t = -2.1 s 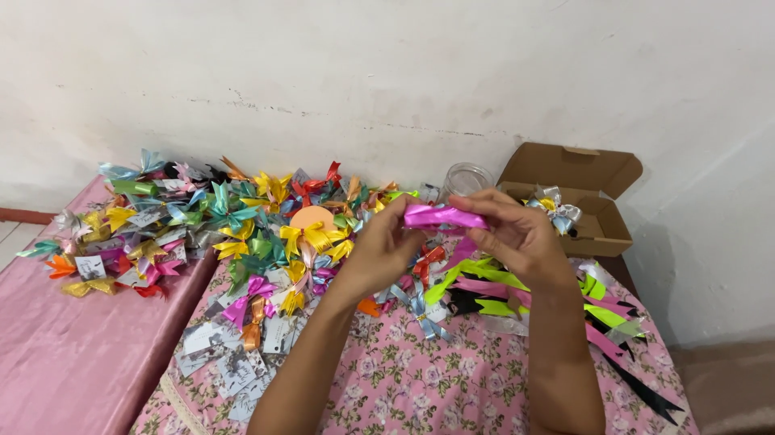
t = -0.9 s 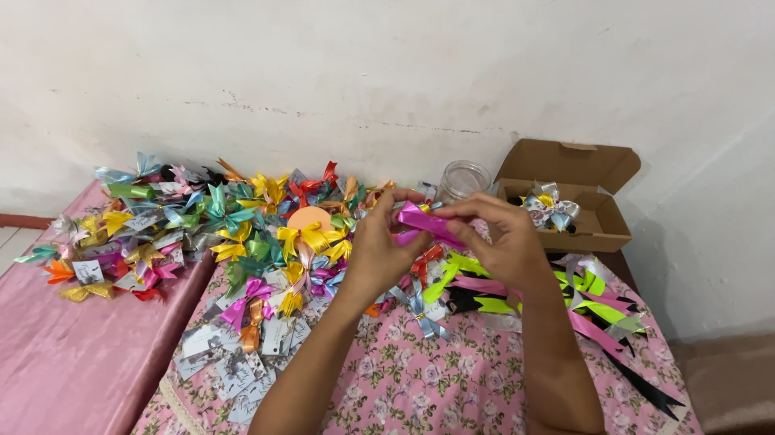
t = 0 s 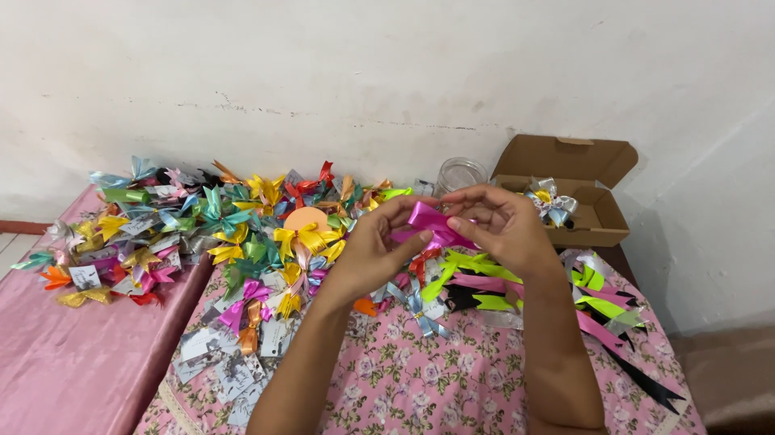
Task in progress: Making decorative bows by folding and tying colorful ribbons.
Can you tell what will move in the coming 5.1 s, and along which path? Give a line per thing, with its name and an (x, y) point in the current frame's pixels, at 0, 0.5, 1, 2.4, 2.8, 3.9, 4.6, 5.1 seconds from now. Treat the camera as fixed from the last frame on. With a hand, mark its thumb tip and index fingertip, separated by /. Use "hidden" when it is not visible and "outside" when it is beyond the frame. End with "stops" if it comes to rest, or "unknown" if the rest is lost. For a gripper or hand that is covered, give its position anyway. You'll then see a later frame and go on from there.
magenta satin ribbon: (431, 225) (425, 227) (421, 228) (436, 204) (433, 211) stops
left hand: (433, 242)/(436, 203) (427, 242)/(429, 202) (435, 235)/(434, 207) (435, 211)/(419, 193) (428, 213)/(414, 195) (435, 222)/(428, 211) (433, 214)/(431, 214) (442, 223)/(432, 216)
right hand: (449, 226)/(449, 199) (442, 234)/(437, 207) (440, 236)/(438, 210) (416, 240)/(442, 174) (429, 246)/(457, 159) (443, 214)/(462, 172) (440, 214)/(463, 168) (441, 212)/(465, 166)

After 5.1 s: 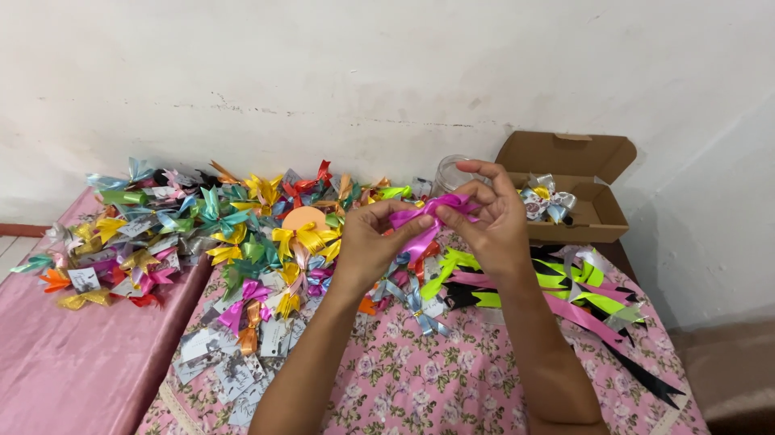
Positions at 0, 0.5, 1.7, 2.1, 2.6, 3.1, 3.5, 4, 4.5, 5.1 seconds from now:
magenta satin ribbon: (430, 215) (432, 223) (430, 214) (433, 216) (433, 213) (435, 217) (433, 217) (425, 213) (421, 210) (414, 205)
left hand: (438, 221)/(428, 214) (434, 228)/(426, 219) (423, 214)/(422, 214) (429, 220)/(425, 215) (429, 216)/(423, 212) (430, 220)/(427, 215) (425, 223)/(422, 215) (421, 215)/(414, 210) (415, 213)/(410, 207) (407, 209)/(403, 203)
right hand: (437, 210)/(461, 164) (445, 195)/(440, 195) (435, 218)/(445, 173) (433, 224)/(448, 172) (438, 225)/(448, 172) (439, 222)/(441, 177) (440, 221)/(445, 169) (470, 163)/(467, 163) (445, 198)/(454, 189) (456, 206)/(452, 197)

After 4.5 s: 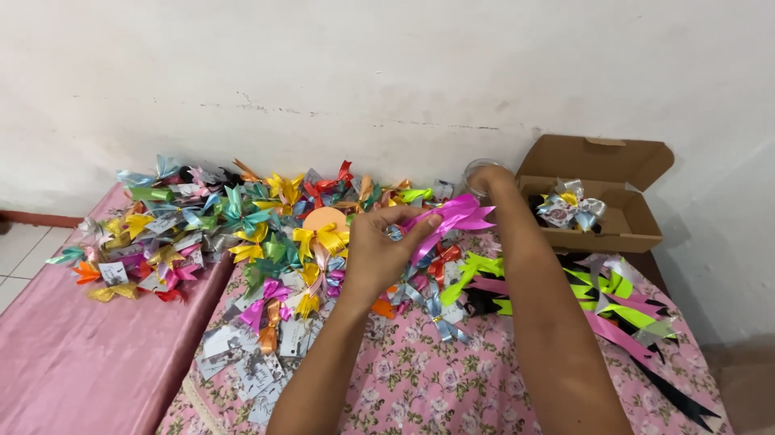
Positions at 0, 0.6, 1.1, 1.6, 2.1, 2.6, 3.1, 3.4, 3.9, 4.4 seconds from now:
magenta satin ribbon: (446, 219) (439, 214) (436, 215) (442, 217) (463, 237) (463, 244) (470, 257) (468, 250) (438, 210) (439, 204)
red and gold twist tie: hidden hidden hidden (489, 145) (483, 166) (474, 201) (464, 218) (464, 239) (430, 206) (424, 200)
left hand: (439, 222)/(434, 215) (432, 217)/(427, 211) (431, 217)/(426, 212) (434, 219)/(429, 215) (456, 240)/(452, 234) (457, 247)/(456, 240) (462, 258)/(462, 250) (463, 254)/(465, 243) (439, 217)/(434, 209) (427, 205)/(426, 199)
right hand: (466, 204)/(475, 194) (477, 212)/(473, 202) (468, 205)/(471, 197) (480, 162)/(486, 156) (487, 211)/(495, 207) (462, 215)/(459, 207) (493, 208)/(469, 211) (458, 232)/(456, 228) (437, 219)/(441, 216) (431, 224)/(434, 224)

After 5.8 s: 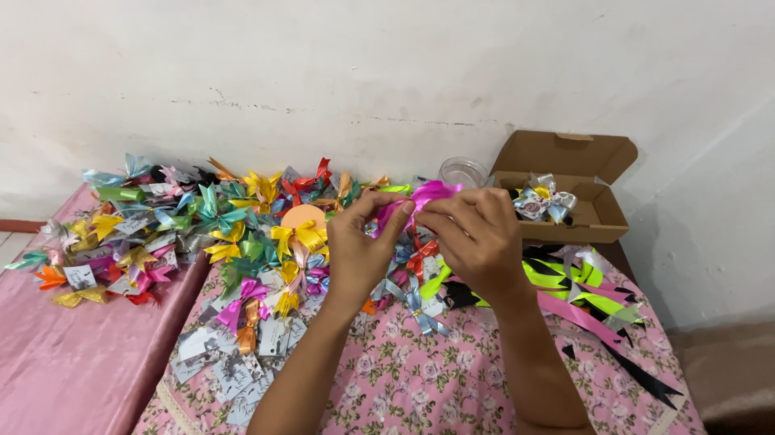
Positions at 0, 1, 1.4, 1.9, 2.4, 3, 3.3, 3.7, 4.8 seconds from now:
magenta satin ribbon: (415, 202) (408, 224) (410, 226) (425, 203) (433, 209) (438, 208) (433, 211) (430, 209) (411, 224)
red and gold twist tie: (409, 201) hidden hidden (420, 209) (429, 209) (431, 208) (426, 210) (421, 207) (426, 211)
left hand: (412, 206)/(408, 199) (427, 227)/(426, 214) (427, 230)/(429, 213) (417, 213)/(419, 199) (427, 224)/(428, 207) (424, 222)/(428, 206) (422, 217)/(424, 211) (416, 211)/(418, 208) (423, 227)/(419, 205)
right hand: (430, 209)/(420, 219) (418, 212)/(429, 214) (422, 209)/(432, 215) (487, 194)/(465, 163) (439, 216)/(453, 177) (439, 216)/(450, 179) (436, 221)/(453, 175) (429, 224)/(448, 173) (431, 216)/(426, 212)

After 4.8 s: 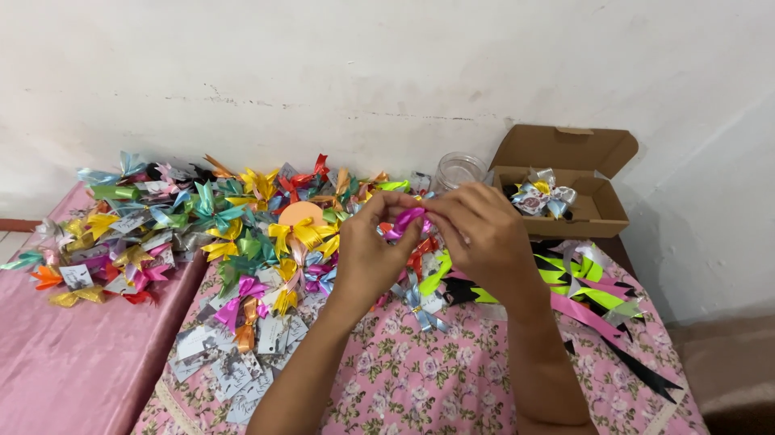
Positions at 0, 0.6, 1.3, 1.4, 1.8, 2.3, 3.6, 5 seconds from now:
magenta satin ribbon: (409, 221) (412, 225) (424, 227) (423, 227) (427, 227) (431, 221) (427, 210) (421, 208)
left hand: (421, 224)/(417, 202) (418, 228)/(422, 211) (425, 228)/(420, 218) (424, 229)/(421, 217) (425, 226)/(425, 214) (426, 224)/(420, 213) (425, 215)/(416, 194) (422, 211)/(410, 192)
right hand: (429, 213)/(424, 209) (433, 215)/(429, 217) (434, 216)/(429, 219) (435, 217)/(429, 219) (438, 216)/(434, 219) (504, 189)/(458, 189) (429, 220)/(424, 200) (427, 205)/(421, 193)

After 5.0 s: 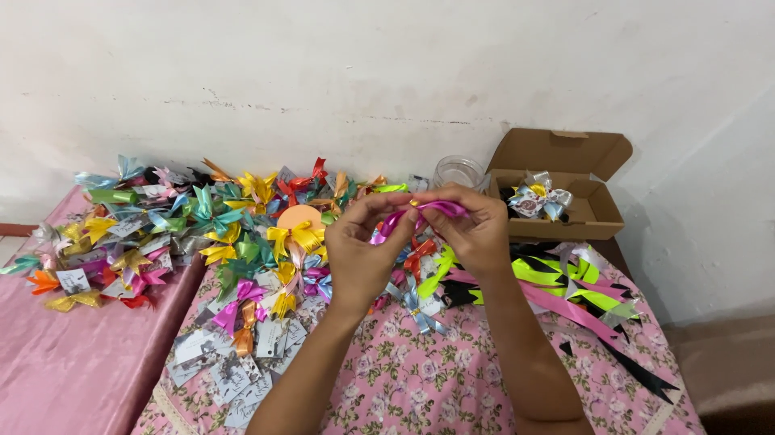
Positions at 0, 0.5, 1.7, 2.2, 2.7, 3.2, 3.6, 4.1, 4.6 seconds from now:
magenta satin ribbon: (419, 211) (400, 199) (446, 237) (435, 230) (428, 224) (432, 226) (430, 225) (419, 221) (425, 227)
red and gold twist tie: (414, 203) (406, 213) (451, 228) (440, 226) (432, 216) (433, 220) (431, 219) (420, 212) (427, 221)
left hand: (420, 214)/(408, 196) (399, 200)/(392, 191) (455, 245)/(451, 221) (438, 236)/(423, 214) (433, 226)/(420, 213) (436, 234)/(435, 217) (434, 233)/(435, 219) (423, 225)/(420, 217) (429, 235)/(428, 223)
right hand: (425, 209)/(419, 197) (418, 231)/(462, 162) (458, 223)/(455, 212) (464, 235)/(476, 183) (440, 237)/(443, 210) (444, 219)/(449, 218) (438, 221)/(457, 186) (436, 228)/(434, 220) (433, 229)/(430, 208)

